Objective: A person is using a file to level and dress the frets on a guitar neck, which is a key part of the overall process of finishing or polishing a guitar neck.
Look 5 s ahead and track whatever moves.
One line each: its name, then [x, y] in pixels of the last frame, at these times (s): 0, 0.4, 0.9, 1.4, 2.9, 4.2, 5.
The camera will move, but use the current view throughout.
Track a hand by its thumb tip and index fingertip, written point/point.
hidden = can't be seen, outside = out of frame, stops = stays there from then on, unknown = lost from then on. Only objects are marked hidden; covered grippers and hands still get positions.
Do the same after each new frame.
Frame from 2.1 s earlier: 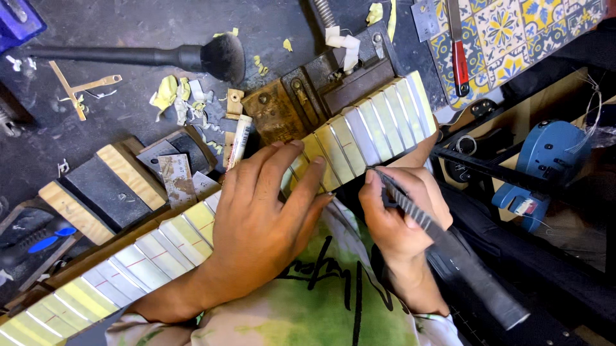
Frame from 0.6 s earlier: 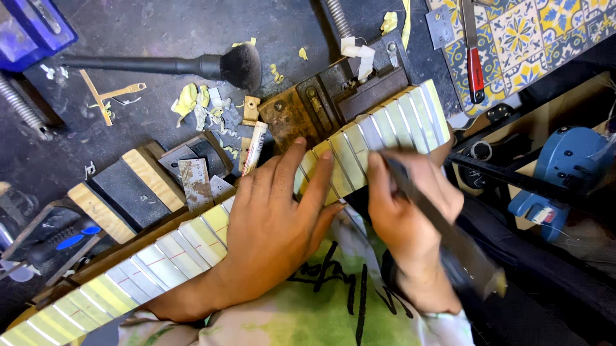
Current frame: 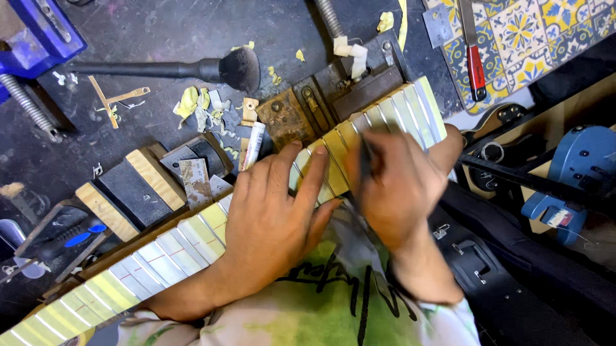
long dark metal file: [364, 178] [377, 256] [369, 259] [370, 255] [394, 263] [455, 241] [379, 188]
right hand: [355, 136]/[362, 137] [376, 171]/[383, 178] [372, 174]/[383, 186] [379, 172]/[383, 182] [364, 186]/[372, 182] [373, 166]/[395, 189] [355, 120]/[364, 136]

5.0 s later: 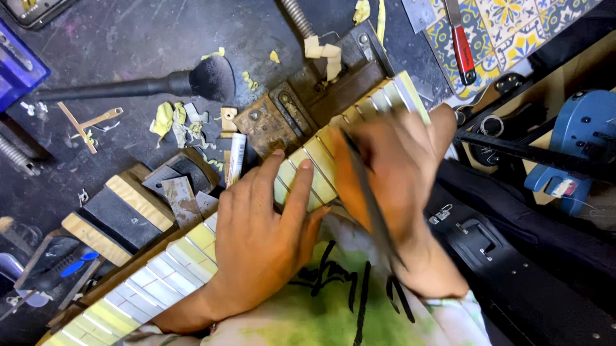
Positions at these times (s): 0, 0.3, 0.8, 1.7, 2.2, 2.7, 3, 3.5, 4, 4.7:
long dark metal file: [369, 199] [404, 256] [403, 260] [434, 271] [405, 272] [395, 266] [367, 234] [377, 250] [376, 255] [334, 212]
right hand: [338, 130]/[349, 145] [359, 168]/[371, 183] [360, 171]/[374, 179] [381, 193]/[388, 189] [365, 192]/[373, 189] [364, 183]/[373, 186] [342, 146]/[351, 146] [356, 164]/[358, 163] [356, 167]/[369, 171] [365, 147]/[343, 137]

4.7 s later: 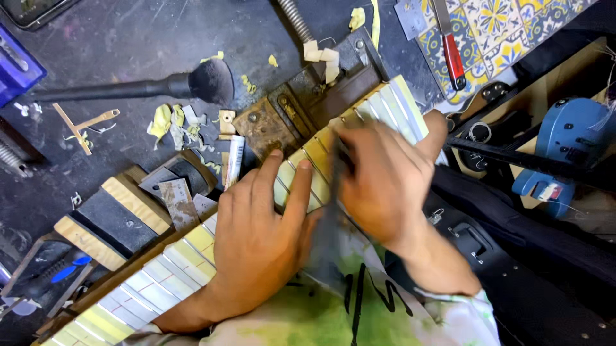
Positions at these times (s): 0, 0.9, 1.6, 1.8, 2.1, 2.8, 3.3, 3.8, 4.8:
long dark metal file: [332, 211] [386, 230] [369, 226] [357, 222] [312, 177] [392, 213] [354, 270] [387, 268] [370, 233]
right hand: [362, 148]/[341, 138] [344, 148]/[351, 148] [347, 148]/[349, 150] [336, 143]/[345, 144] [347, 130]/[335, 132] [374, 186]/[383, 195] [351, 204]/[359, 190] [362, 176]/[371, 187] [350, 157]/[354, 153]

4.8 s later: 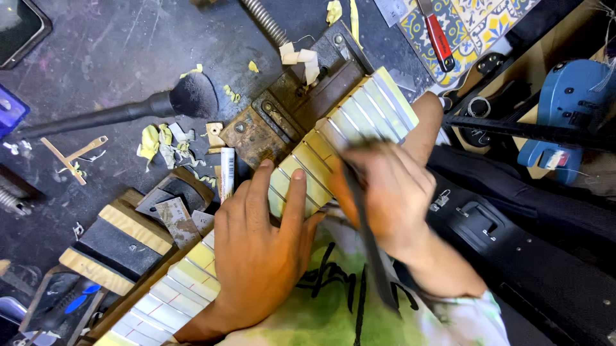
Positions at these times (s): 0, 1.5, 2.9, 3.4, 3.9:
long dark metal file: [369, 236] [314, 161] [259, 133] [429, 263] [404, 262]
right hand: [341, 161]/[344, 156] [336, 143]/[330, 129] [321, 132]/[330, 139] [377, 188]/[380, 183] [367, 179]/[369, 181]

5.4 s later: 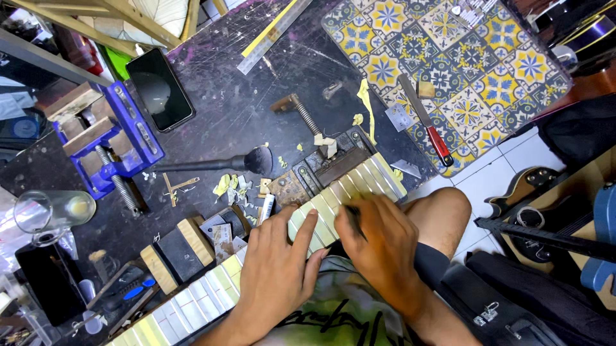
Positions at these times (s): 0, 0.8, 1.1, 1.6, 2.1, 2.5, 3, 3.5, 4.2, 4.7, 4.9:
long dark metal file: [354, 221] [306, 175] [362, 239] [334, 213] [340, 258] [329, 210] [321, 193] [327, 186] [339, 205] [326, 199] [346, 243]
left hand: [325, 248]/[313, 213] [325, 250]/[313, 214] [324, 252]/[312, 212] [329, 248]/[324, 182] [319, 239]/[328, 180] [313, 226]/[326, 180] stops
right hand: [342, 204]/[350, 208] [331, 185]/[344, 196] [347, 219]/[353, 221] [347, 215]/[344, 204] [358, 222]/[345, 215] [339, 199]/[339, 207] [330, 190]/[338, 201] [324, 182]/[335, 197] [329, 194]/[337, 198] [336, 195]/[334, 187] [333, 204]/[341, 208]

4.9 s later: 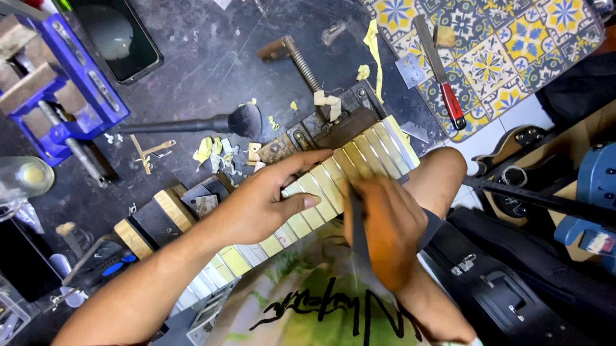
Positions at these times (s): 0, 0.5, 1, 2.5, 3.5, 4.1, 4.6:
long dark metal file: [358, 226] [373, 232] [436, 287] [461, 305] [436, 287] [421, 278] [420, 278]
right hand: [344, 182]/[352, 186] [363, 215]/[366, 216] [392, 225]/[395, 215] [420, 246]/[418, 240] [387, 236]/[388, 230] [372, 233]/[373, 227] [369, 233]/[372, 229]

